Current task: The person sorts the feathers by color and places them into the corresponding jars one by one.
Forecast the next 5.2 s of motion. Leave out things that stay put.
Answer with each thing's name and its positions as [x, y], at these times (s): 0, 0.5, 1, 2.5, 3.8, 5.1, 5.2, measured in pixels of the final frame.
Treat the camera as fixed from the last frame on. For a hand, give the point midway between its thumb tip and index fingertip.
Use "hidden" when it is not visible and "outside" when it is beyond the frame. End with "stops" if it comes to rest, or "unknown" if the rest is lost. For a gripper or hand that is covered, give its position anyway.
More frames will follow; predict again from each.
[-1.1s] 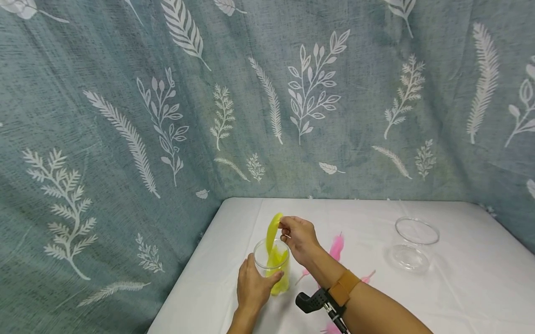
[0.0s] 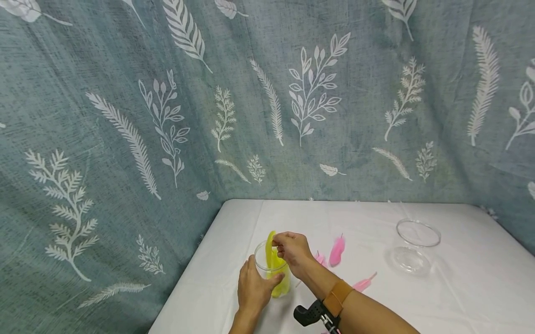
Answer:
right hand: [279, 235] [277, 236] [284, 230] [341, 215] [396, 212] [421, 228] [421, 229]

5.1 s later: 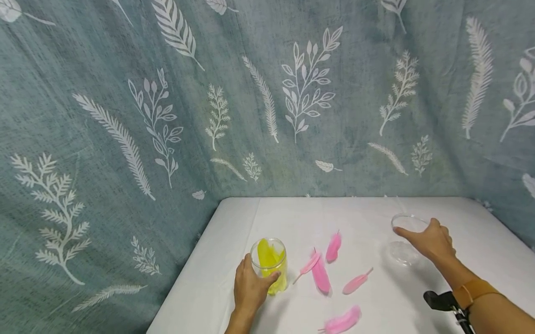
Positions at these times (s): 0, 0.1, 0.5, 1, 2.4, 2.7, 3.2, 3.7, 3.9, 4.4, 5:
wide clear jar: [407, 239] [407, 240] [407, 240] [406, 248] [405, 270] stops
left hand: [271, 259] [271, 259] [271, 259] [271, 259] [269, 260] [267, 261] [266, 266] [281, 274] [290, 276] [307, 289] [322, 305]
right hand: [416, 223] [416, 224] [415, 226] [416, 232] [414, 252] stops

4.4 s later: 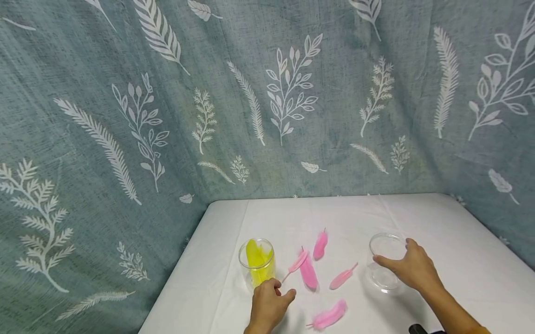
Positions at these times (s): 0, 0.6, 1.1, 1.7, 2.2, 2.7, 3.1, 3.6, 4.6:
fluffy pink feather: [329, 316] [329, 316] [329, 316] [327, 313] [323, 301] [325, 277] [330, 252] [345, 242] [376, 240]
left hand: [295, 285] [310, 300] [317, 311] [312, 316] [309, 309] [311, 280] [321, 255] [335, 242] [365, 236]

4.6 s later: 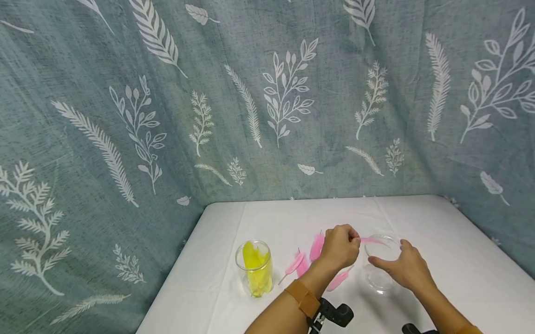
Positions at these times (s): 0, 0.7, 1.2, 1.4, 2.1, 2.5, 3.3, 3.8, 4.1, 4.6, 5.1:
fluffy pink feather: [371, 240] [381, 251] [376, 269] [374, 270] [370, 273] stops
broad pink feather: [303, 269] [303, 269] [303, 269] [303, 269] [303, 269] [303, 269] hidden hidden [298, 260] stops
left hand: [361, 237] [372, 244] [375, 247] [374, 247] [365, 248] [351, 250] [328, 262] [314, 271] [315, 279] stops

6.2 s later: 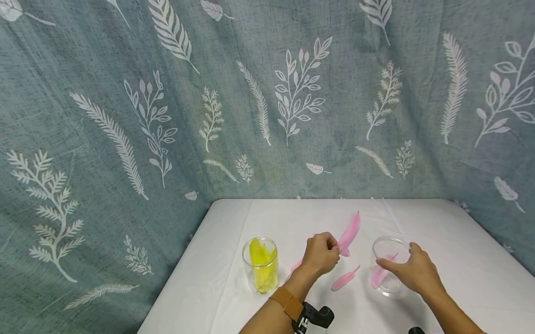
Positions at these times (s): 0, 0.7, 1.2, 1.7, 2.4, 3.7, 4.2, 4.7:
broad pink feather: [349, 233] [368, 241] [378, 246] [387, 251] [391, 251] [383, 278] stops
bright pink feather: [344, 251] [339, 251] [333, 249] stops
left hand: [340, 246] [360, 247] [369, 249] [378, 250] [385, 251] [351, 247] [336, 258] [334, 267]

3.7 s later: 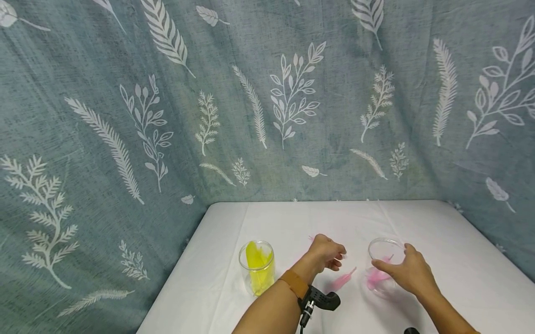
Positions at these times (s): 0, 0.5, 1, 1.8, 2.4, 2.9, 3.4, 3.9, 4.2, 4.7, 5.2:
slim light pink feather: [341, 281] [341, 281] [341, 281] [341, 281] [341, 281] [339, 278] [333, 265] [342, 252] [349, 247] [355, 237] [370, 238]
left hand: [347, 248] [332, 259] [330, 268] [332, 282] [329, 279] [326, 273] [325, 258] [336, 247] [341, 241] [351, 230] [363, 230]

